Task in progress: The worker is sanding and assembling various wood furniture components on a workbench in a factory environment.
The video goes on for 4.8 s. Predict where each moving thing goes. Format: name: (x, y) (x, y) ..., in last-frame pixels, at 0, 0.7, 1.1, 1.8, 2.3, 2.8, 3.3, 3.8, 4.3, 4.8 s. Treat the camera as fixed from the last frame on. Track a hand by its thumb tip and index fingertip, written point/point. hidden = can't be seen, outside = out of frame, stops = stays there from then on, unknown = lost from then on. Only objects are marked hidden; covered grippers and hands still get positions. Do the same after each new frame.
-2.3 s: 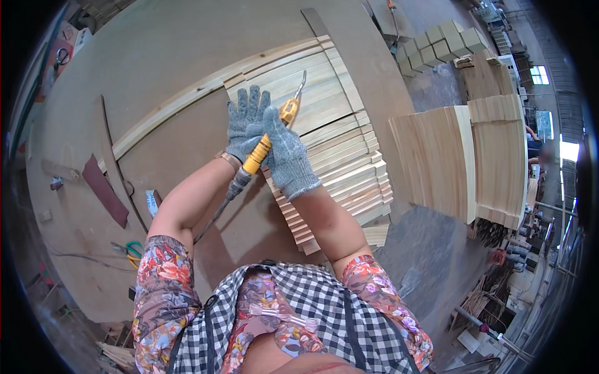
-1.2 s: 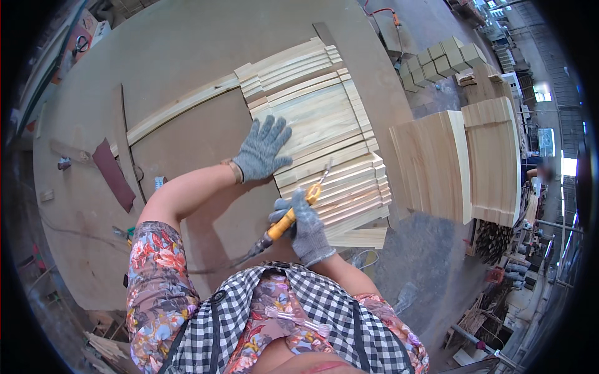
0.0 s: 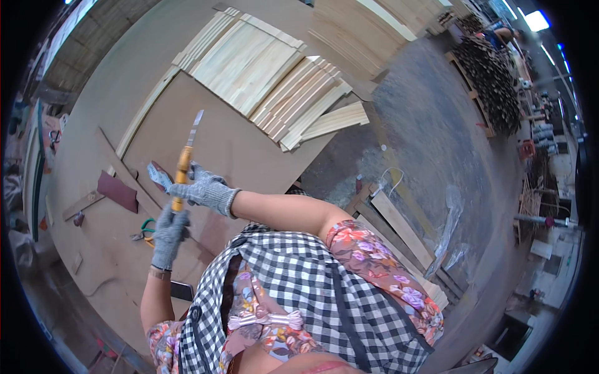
yellow air blow gun: (183, 171) (146, 188) (99, 258) stops
batch of pale wooden slats: (260, 79) (260, 79) (220, 92) (231, 96) (234, 100) (236, 90) (204, 107) (187, 117) (194, 127) (191, 125)
left hand: (184, 213)/(181, 203) (158, 184)/(147, 176) (266, 168)/(263, 134) (260, 163)/(249, 128) (229, 167)/(205, 151) (214, 146)/(192, 135) (120, 63)/(98, 52) (108, 56)/(103, 58) (125, 62)/(111, 59) (102, 71)/(103, 77)
right hand: (174, 180)/(188, 176) (363, 104)/(361, 108) (328, 129)/(326, 138) (325, 114)/(319, 126) (338, 120)/(340, 122) (325, 90)/(311, 87) (274, 82)/(284, 58) (225, 126)/(242, 77) (276, 144)/(300, 106) (273, 139)/(289, 118)

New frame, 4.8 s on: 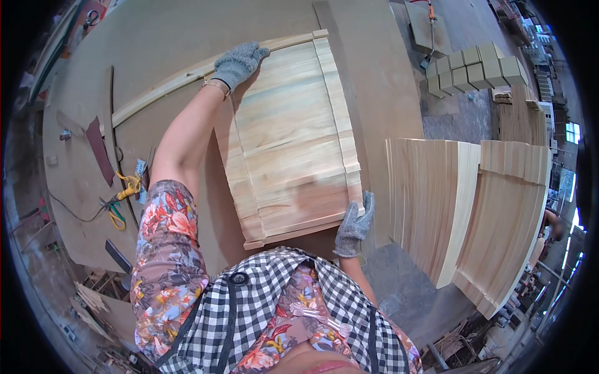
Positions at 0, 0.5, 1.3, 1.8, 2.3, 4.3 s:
batch of pale wooden slats: (288, 145) (292, 147) (304, 147) (277, 157) (304, 146) (304, 146)
long thin dark wooden strip: (114, 166) (114, 166) (114, 166) (114, 166) (122, 139) (282, 112)
left hand: (263, 53)/(257, 55) (264, 65)/(266, 53) (228, 76)/(225, 62) (203, 111)/(195, 95) (111, 158)/(109, 160) (313, 193)/(316, 178)
right hand: (354, 204)/(369, 196) (363, 213)/(380, 206) (390, 211)/(391, 198) (338, 226)/(338, 209) (370, 213)/(370, 199) (344, 231)/(346, 216)

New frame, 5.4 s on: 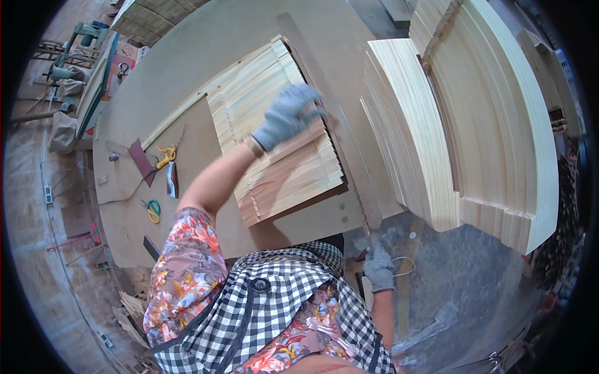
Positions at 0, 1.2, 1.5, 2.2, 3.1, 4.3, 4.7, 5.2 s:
batch of pale wooden slats: (276, 140) (289, 101) (289, 100) (287, 101) (219, 136) (252, 124) (265, 120) (264, 119)
long thin dark wooden strip: (343, 140) (326, 95) (330, 98) (322, 80) (281, 198) (309, 184) (311, 184) (308, 179)
left hand: (320, 114)/(318, 97) (282, 33)/(281, 32) (284, 33)/(286, 26) (293, 16)/(293, 12) (165, 103)/(161, 98) (196, 133)/(198, 124) (219, 177)/(211, 163) (219, 166)/(213, 154)
right hand: (368, 255)/(373, 242) (357, 181)/(359, 172) (362, 192)/(363, 182) (353, 187)/(357, 182) (282, 221)/(289, 219) (307, 208)/(314, 210) (309, 211)/(316, 210) (307, 206)/(314, 206)

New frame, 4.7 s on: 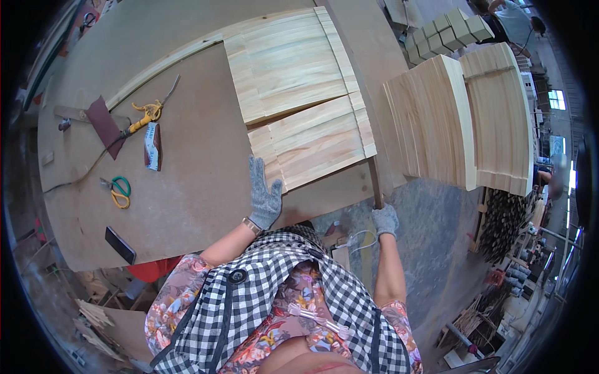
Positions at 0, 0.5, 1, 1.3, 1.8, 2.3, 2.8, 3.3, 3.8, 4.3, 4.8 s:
batch of pale wooden slats: (299, 98) (298, 96) (291, 101) (289, 96) (285, 97) (281, 98) (281, 98) (286, 103) (298, 107) (307, 108) (285, 103)
long thin dark wooden strip: (375, 180) (376, 175) (377, 175) (377, 171) (381, 162) (382, 173) (383, 176) (386, 184) (392, 196) (393, 193) (386, 184)
left hand: (279, 182)/(262, 162) (272, 165)/(259, 146) (265, 161)/(243, 144) (264, 157)/(241, 140) unknown
right hand: (377, 209)/(378, 207) (379, 205)/(380, 204) (378, 201)/(381, 199) (381, 198)/(383, 197) (382, 188)/(387, 187) (386, 203)/(388, 201) (385, 201)/(390, 204) (389, 213)/(391, 214) (390, 226)/(395, 226) (392, 220)/(395, 220) (387, 217)/(392, 217)

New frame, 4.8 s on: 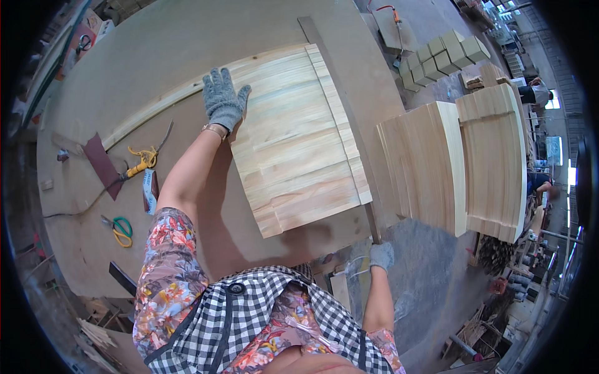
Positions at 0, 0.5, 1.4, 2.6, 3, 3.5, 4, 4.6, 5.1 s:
batch of pale wooden slats: (295, 140) (291, 130) (391, 193) stops
long thin dark wooden strip: (372, 222) (357, 220) (357, 220) (366, 223) (371, 224) (393, 305) stops
left hand: (245, 86)/(221, 71) (317, 46)/(311, 41) (292, 76)/(287, 58) (362, 187)/(366, 164) (357, 181)/(356, 157) (309, 197)/(291, 178) (324, 209)/(312, 184) (235, 168)/(232, 156) (212, 101)/(197, 87)
right hand: (375, 244)/(379, 245) (373, 216)/(378, 214) (370, 225)/(375, 230) (380, 248)/(381, 247) (383, 247)/(384, 247) (386, 256)/(404, 245) (347, 250)/(359, 235) (330, 249)/(345, 235) (316, 270)/(331, 253)

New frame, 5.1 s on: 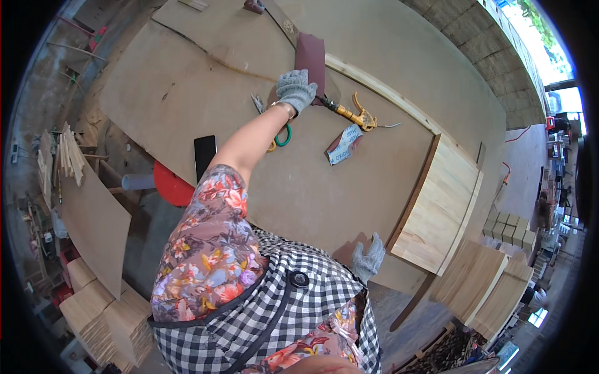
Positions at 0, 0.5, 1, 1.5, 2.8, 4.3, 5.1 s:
maroon sandpaper sheet with blue back: (311, 62) (283, 60) (423, 229) (439, 247) (465, 185) (465, 189) (465, 200)
left hand: (314, 87)/(302, 73) (281, 64)/(262, 51) (420, 213)/(426, 210) (428, 253)/(429, 249) (450, 195)/(458, 183) (449, 199)/(458, 189) (448, 201)/(457, 193)
right hand: (360, 246)/(376, 235) (337, 259)/(353, 248) (440, 220)/(444, 209) (454, 238)/(457, 232) (464, 183)/(466, 186) (470, 181)/(469, 185) (469, 190)/(468, 192)

